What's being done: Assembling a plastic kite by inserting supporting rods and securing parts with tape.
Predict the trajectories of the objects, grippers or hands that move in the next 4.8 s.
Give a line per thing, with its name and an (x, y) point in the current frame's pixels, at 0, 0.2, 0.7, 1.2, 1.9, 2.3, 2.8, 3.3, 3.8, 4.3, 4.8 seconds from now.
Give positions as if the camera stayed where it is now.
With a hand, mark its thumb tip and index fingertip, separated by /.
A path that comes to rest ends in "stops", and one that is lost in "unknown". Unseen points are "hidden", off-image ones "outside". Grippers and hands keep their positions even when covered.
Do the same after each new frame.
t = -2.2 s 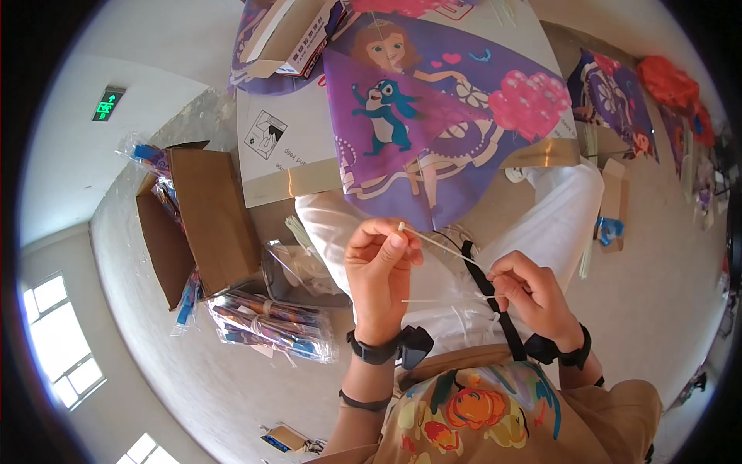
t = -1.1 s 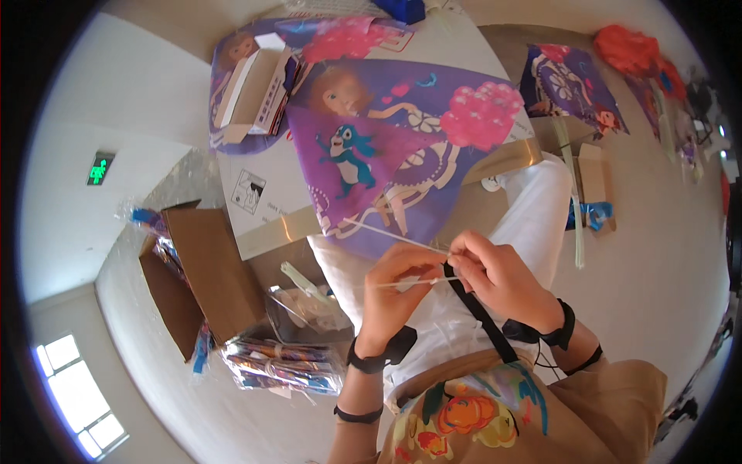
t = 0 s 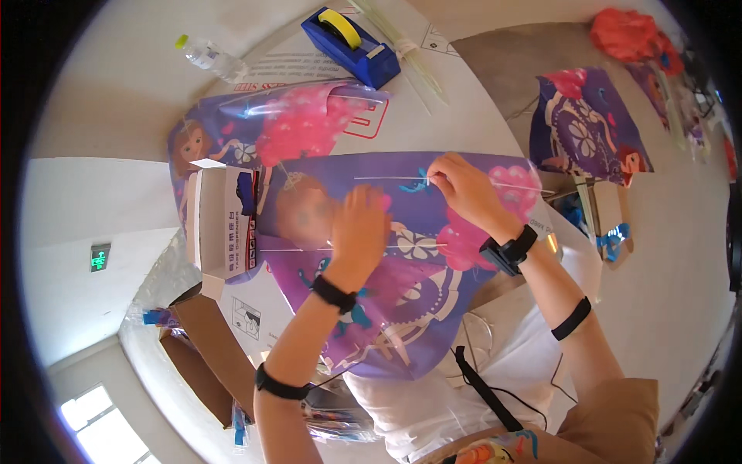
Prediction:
left hand: (385, 219)/(375, 192) (405, 217)/(385, 182) (392, 217)/(373, 189) (395, 218)/(379, 181) (394, 216)/(378, 179) (392, 216)/(377, 179) (393, 216)/(377, 180) (393, 216)/(377, 179) (393, 217)/(376, 181) (388, 219)/(373, 181) (379, 220)/(368, 181)
right hand: (438, 175)/(440, 175) (438, 170)/(439, 171) (427, 187)/(428, 174) (421, 183)/(422, 177) (427, 180)/(428, 176) (451, 179)/(453, 171) (456, 180)/(458, 168) (457, 178)/(459, 172) (483, 179)/(481, 170) (491, 177)/(490, 173) (483, 182)/(482, 174)

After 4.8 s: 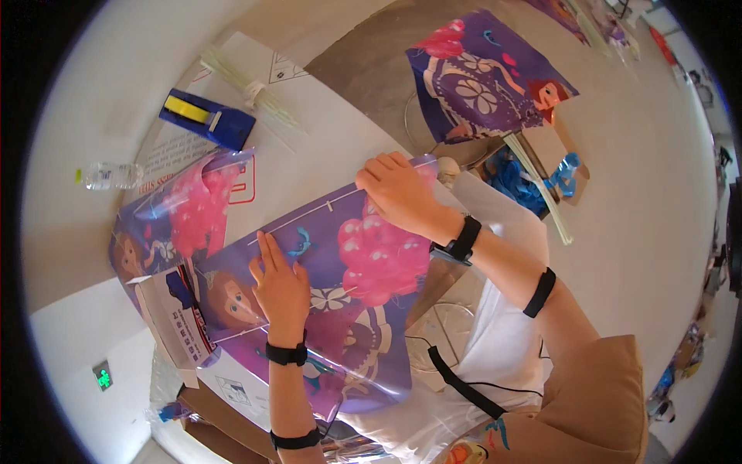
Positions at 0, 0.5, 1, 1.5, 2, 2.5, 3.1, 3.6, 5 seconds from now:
thin white kite rod with connector: (333, 201) (328, 206) (320, 220) (318, 221) (317, 220) (320, 219) (319, 218) (314, 224) (319, 210)
purple princess kite sheet with blue animal: (322, 296) (322, 296) (319, 307) stops
left hand: (294, 266)/(268, 236) (291, 271)/(266, 242) (289, 286)/(262, 257) (293, 283)/(264, 256) unknown
right hand: (372, 192)/(367, 185) (364, 197)/(361, 191) (357, 212)/(352, 203) (364, 204)/(356, 201) (365, 203)/(355, 201) (362, 203)/(356, 201) (331, 225)/(325, 214) (330, 224)/(327, 219) (360, 271)/(341, 254)

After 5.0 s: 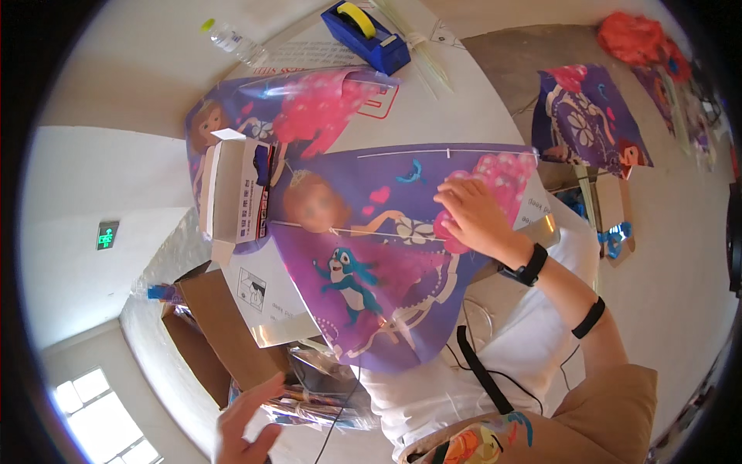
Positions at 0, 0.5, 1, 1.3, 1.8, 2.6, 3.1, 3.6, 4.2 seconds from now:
left hand: (291, 429)/(279, 383) (165, 425)/(154, 409) (257, 236)/(242, 221) (234, 241)/(216, 220) (246, 275)/(235, 244) (371, 127)/(379, 124) (378, 122)/(386, 117) (390, 50)/(396, 59) (404, 50)/(398, 53)
right hand: (448, 220)/(442, 197) (447, 234)/(443, 214) (448, 238)/(443, 217) (443, 240)/(438, 219) (446, 224)/(442, 198) (380, 20)/(383, 26) (496, 123)/(491, 126) (534, 206)/(538, 210) (534, 213)/(536, 218)

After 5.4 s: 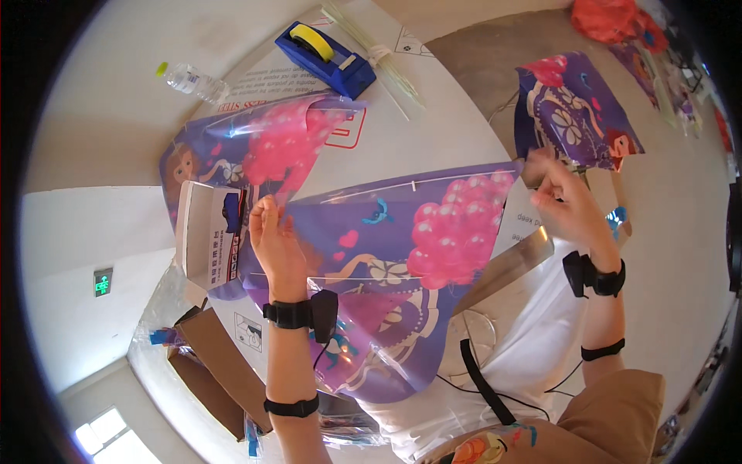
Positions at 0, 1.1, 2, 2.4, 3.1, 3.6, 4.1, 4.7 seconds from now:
left hand: (267, 202)/(268, 200) (311, 208)/(309, 209) (313, 203)/(310, 207) (314, 204)/(311, 207) (316, 202)/(312, 207) (316, 200)/(309, 204) (317, 200)/(311, 200) (335, 201)/(328, 175)
right hand: (534, 196)/(534, 181) (520, 171)/(528, 164) (515, 170)/(526, 162) (516, 169)/(528, 160) (516, 169)/(528, 161) (515, 169)/(529, 159) (514, 168)/(522, 165) (480, 171)/(481, 157)

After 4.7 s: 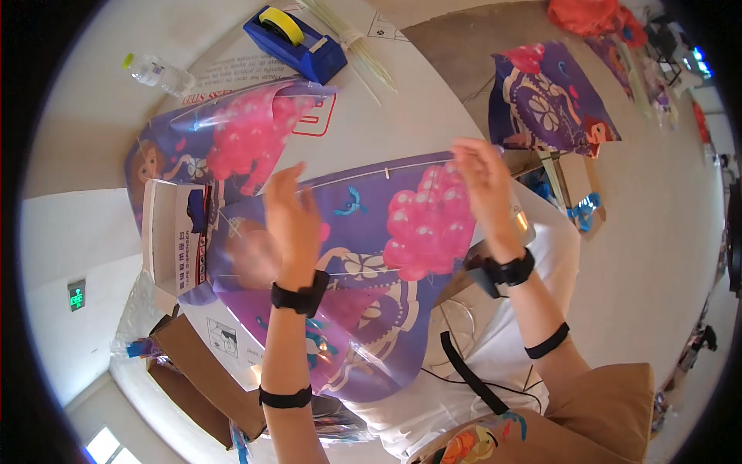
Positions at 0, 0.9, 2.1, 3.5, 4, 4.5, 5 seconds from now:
thin white kite rod with connector: (387, 169) (387, 169) (390, 169) (358, 178) stops
purple princess kite sheet with blue animal: (352, 269) (352, 269) (356, 269) (329, 282) stops
left hand: (303, 194)/(296, 167) (321, 224)/(304, 188) (330, 224)/(327, 187) (353, 210)/(347, 178) (360, 206)/(356, 173) (352, 212)/(350, 178) (349, 215)/(345, 181)
right hand: (456, 158)/(457, 143) (501, 151)/(497, 141) (491, 159)/(493, 160) (317, 43)/(328, 47) (325, 31)/(339, 28) (332, 54)/(335, 56) (395, 114)/(396, 112)

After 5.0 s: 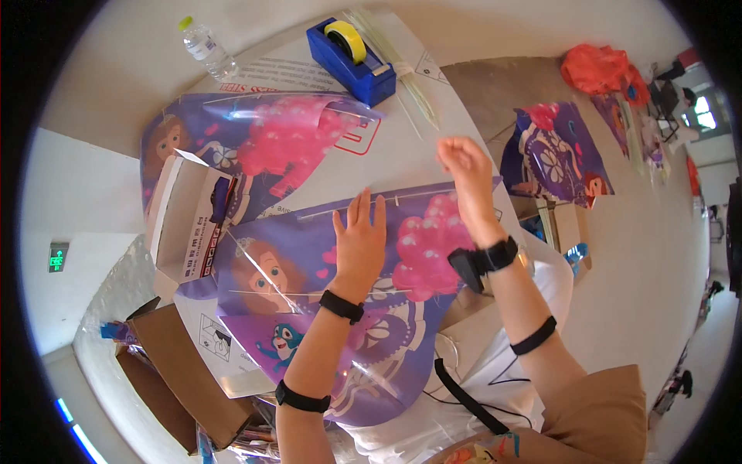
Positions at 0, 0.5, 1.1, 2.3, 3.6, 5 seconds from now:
left hand: (373, 232)/(376, 198) (398, 220)/(406, 186) (399, 217)/(421, 180) (409, 222)/(432, 192) (348, 258)/(360, 232) (347, 227)/(346, 195)
right hand: (442, 145)/(440, 144) (430, 192)/(447, 189) (428, 194)/(444, 193) (442, 99)/(441, 95) (387, 74)/(387, 83) (371, 212)/(382, 211)

